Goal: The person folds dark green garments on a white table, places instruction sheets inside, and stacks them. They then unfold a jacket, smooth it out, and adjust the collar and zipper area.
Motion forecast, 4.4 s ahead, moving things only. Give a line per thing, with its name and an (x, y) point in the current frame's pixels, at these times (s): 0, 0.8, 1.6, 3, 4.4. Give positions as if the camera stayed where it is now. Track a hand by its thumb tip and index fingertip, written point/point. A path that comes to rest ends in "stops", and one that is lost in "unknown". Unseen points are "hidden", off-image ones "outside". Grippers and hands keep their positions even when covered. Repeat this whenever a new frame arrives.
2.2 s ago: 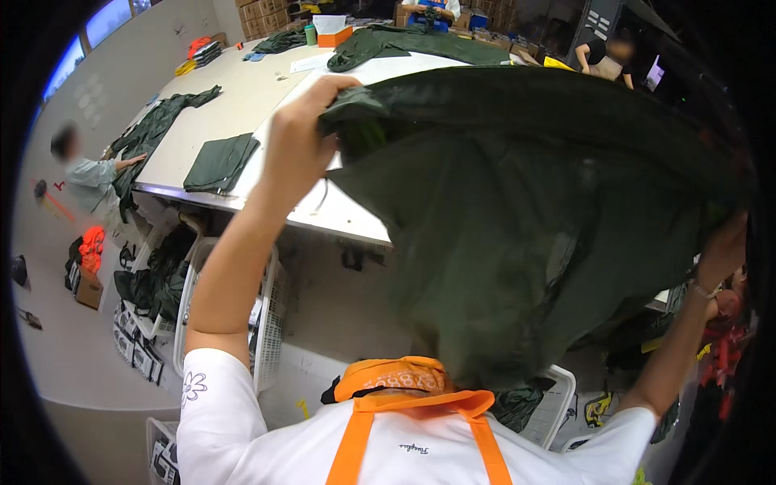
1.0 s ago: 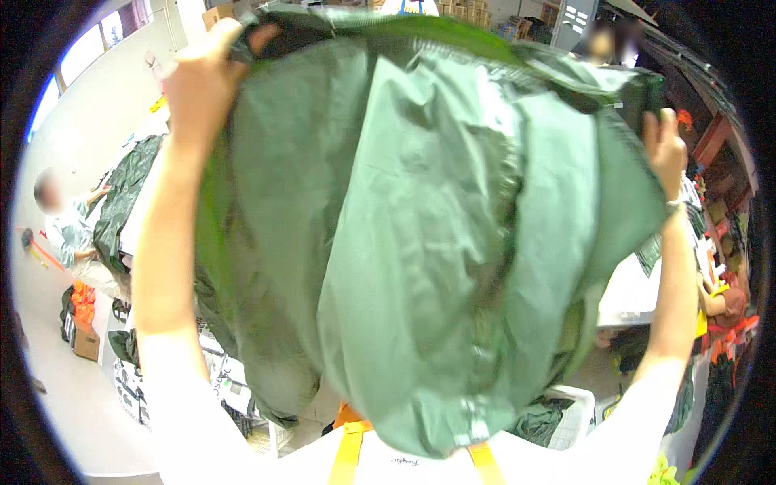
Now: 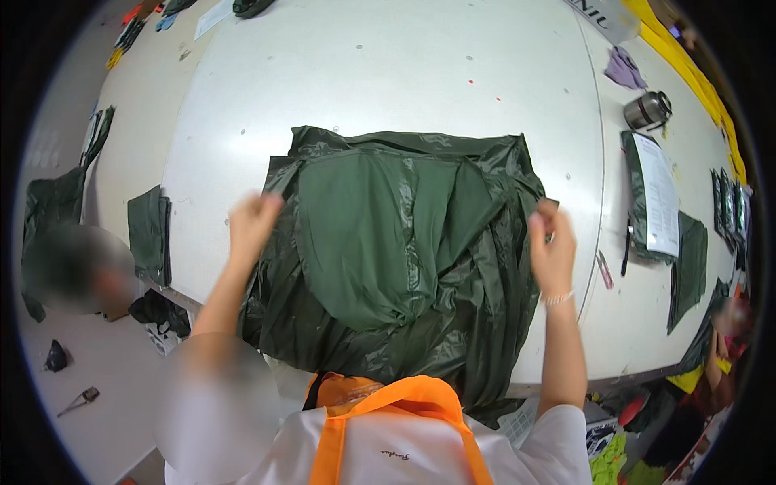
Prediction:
dark green rain jacket: (400, 267) (359, 302) (367, 297) (368, 268) (377, 270)
left hand: (282, 201)/(274, 211) (366, 298)/(376, 296) (327, 302)/(327, 283) (391, 282)/(388, 269) (299, 197)/(285, 180)
right hand: (535, 216)/(542, 204) (450, 282)/(456, 274) (447, 259)/(448, 251) (500, 257)/(499, 255) (375, 308)/(373, 279)

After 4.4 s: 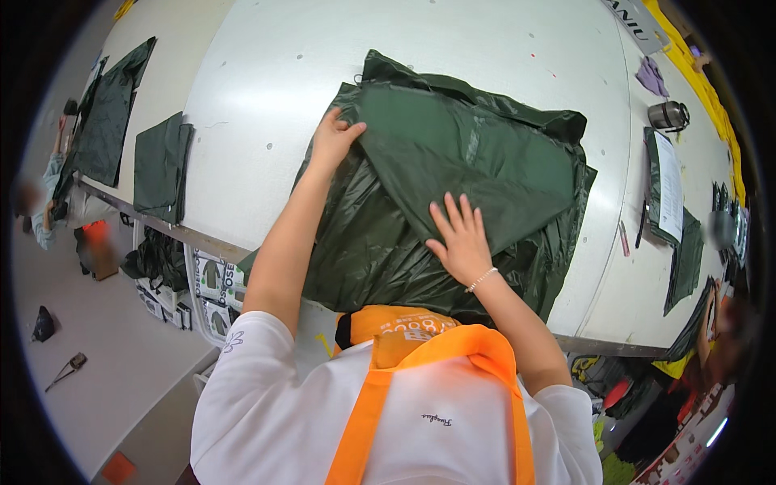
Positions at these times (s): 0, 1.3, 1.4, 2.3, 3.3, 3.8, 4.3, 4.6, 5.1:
dark green rain jacket: (436, 206) (462, 199) (460, 196) (440, 193) (445, 202) (445, 208) (459, 207) (452, 209) (444, 211)
pink thread snips: (623, 238) hidden hidden (497, 98) (585, 203) (603, 233) (603, 249) stops
left hand: (358, 127)/(341, 110) (447, 92)/(443, 84) (447, 94)/(443, 86) (444, 99)/(446, 90) (423, 86)/(425, 78) (370, 154)/(352, 148) (455, 142)/(463, 122) (463, 191)/(473, 178) (477, 174)/(464, 162)
right hand: (432, 244)/(435, 213) (540, 128)/(539, 115) (488, 108)/(490, 91) (483, 95)/(473, 106) (493, 109)/(502, 107) (597, 225)/(607, 226) (504, 179)/(505, 157) (472, 242)/(476, 213) (474, 190)/(481, 198)

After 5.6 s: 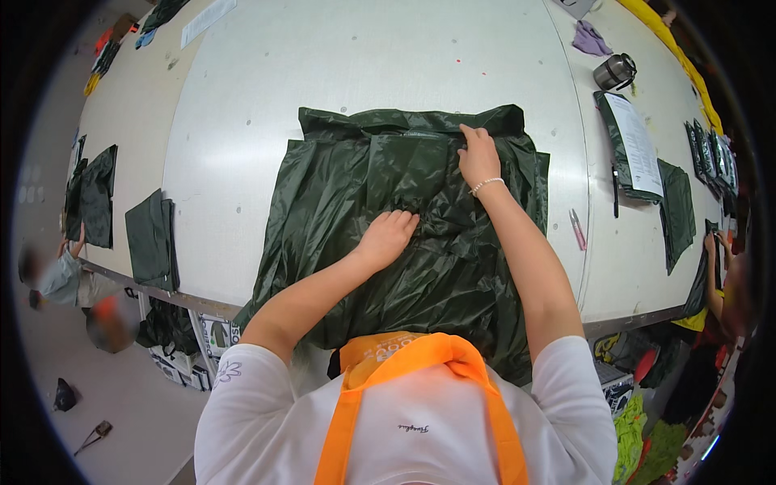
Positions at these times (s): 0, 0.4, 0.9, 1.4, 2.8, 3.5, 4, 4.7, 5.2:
dark green rain jacket: (406, 230) (406, 234) (411, 238) (406, 241) (407, 231) (411, 224) (421, 215) (423, 220) (430, 219)
left hand: (406, 234)/(415, 218) (412, 239)/(418, 220) (408, 202)/(398, 188) (407, 190)/(403, 182) (365, 122)/(366, 123) (452, 144)/(446, 121) (469, 156)/(462, 129) (471, 127)/(466, 135) (395, 116)/(388, 122)
right hand: (459, 147)/(461, 134) (450, 155)/(452, 141) (427, 197)/(435, 194) (420, 191)/(426, 186) (434, 133)/(430, 128) (458, 134)/(459, 128) (484, 133)/(485, 127) (486, 132)/(488, 131) (511, 132)/(515, 131)

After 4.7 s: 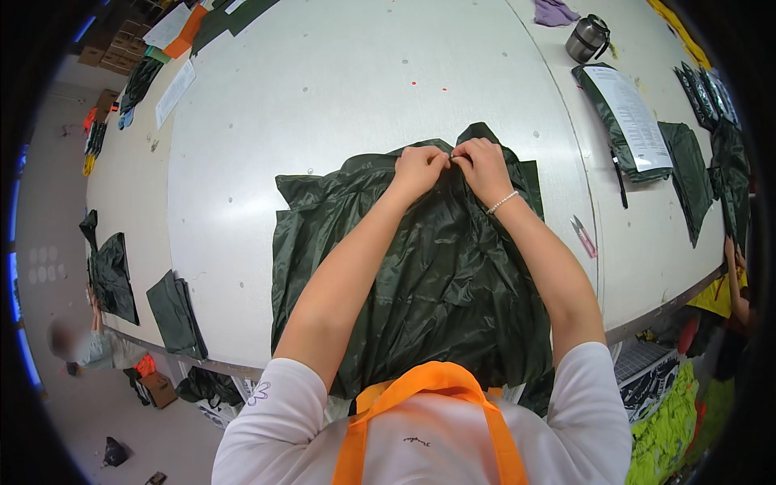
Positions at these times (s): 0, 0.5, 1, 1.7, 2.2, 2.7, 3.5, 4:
dark green rain jacket: (412, 267) (418, 265) (421, 267) (395, 305) (371, 356) (373, 383) (412, 299) (440, 274)
pink thread snips: (584, 236) (584, 236) (583, 229) (512, 266) (333, 337) (321, 351) (578, 268) (618, 248)
left hand: (441, 155)/(440, 164) (358, 167)/(355, 173) (309, 216)/(292, 218) (320, 246)/(316, 238) (331, 280)/(324, 269) (347, 293)/(337, 293) (299, 240)/(268, 229) (455, 243)/(437, 228)
right hand: (458, 157)/(460, 156) (485, 150)/(489, 148) (588, 238)/(593, 224) (425, 234)/(406, 210) (352, 289)/(369, 260) (363, 303)/(381, 300) (554, 239)/(561, 235) (552, 243)/(566, 227)

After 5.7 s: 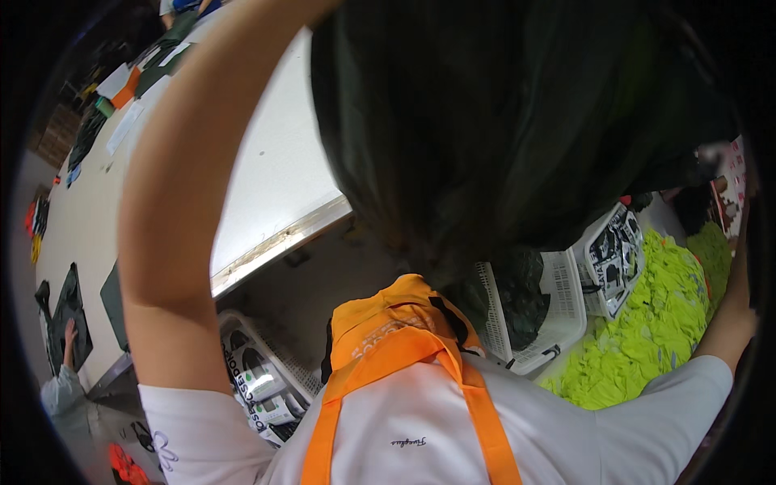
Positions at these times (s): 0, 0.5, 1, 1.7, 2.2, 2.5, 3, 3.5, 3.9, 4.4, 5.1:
dark green rain jacket: (497, 121) (288, 53) (241, 50) (291, 153) (286, 147) (288, 139) (276, 140) (284, 144) (290, 147) (293, 146) (295, 150)

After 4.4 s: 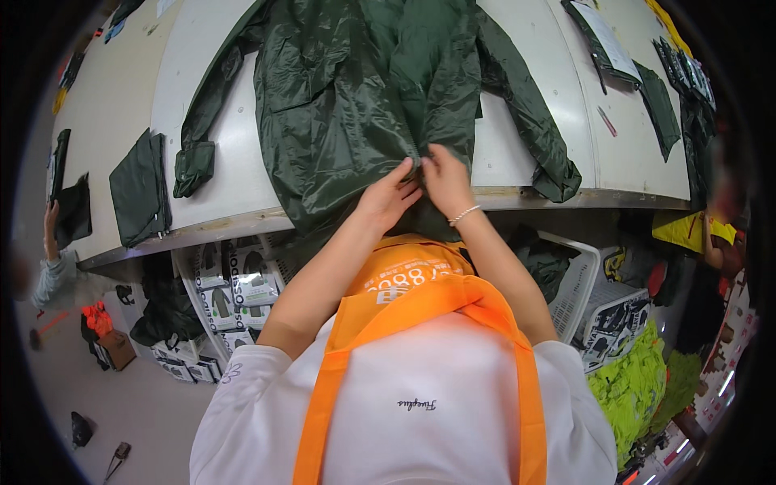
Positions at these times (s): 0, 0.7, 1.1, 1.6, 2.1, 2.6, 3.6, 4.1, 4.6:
dark green rain jacket: (370, 91) (369, 92) (368, 71) (369, 78) (371, 92) (370, 100) (370, 110) (365, 100) (368, 100)
left hand: (408, 161)/(415, 165) (419, 170)/(425, 174) (421, 172)/(423, 178) (422, 173)/(425, 180) (419, 172)/(423, 175) (411, 179)/(414, 188) (410, 239)/(393, 244) (427, 286)/(402, 277) (255, 152)/(246, 162)
right hand: (425, 159)/(428, 148) (444, 174)/(452, 166) (427, 197)/(432, 188) (427, 199)/(437, 195) (432, 197)/(432, 202) (426, 184)/(427, 190) (430, 129)/(419, 123) outside (480, 128)/(492, 154)

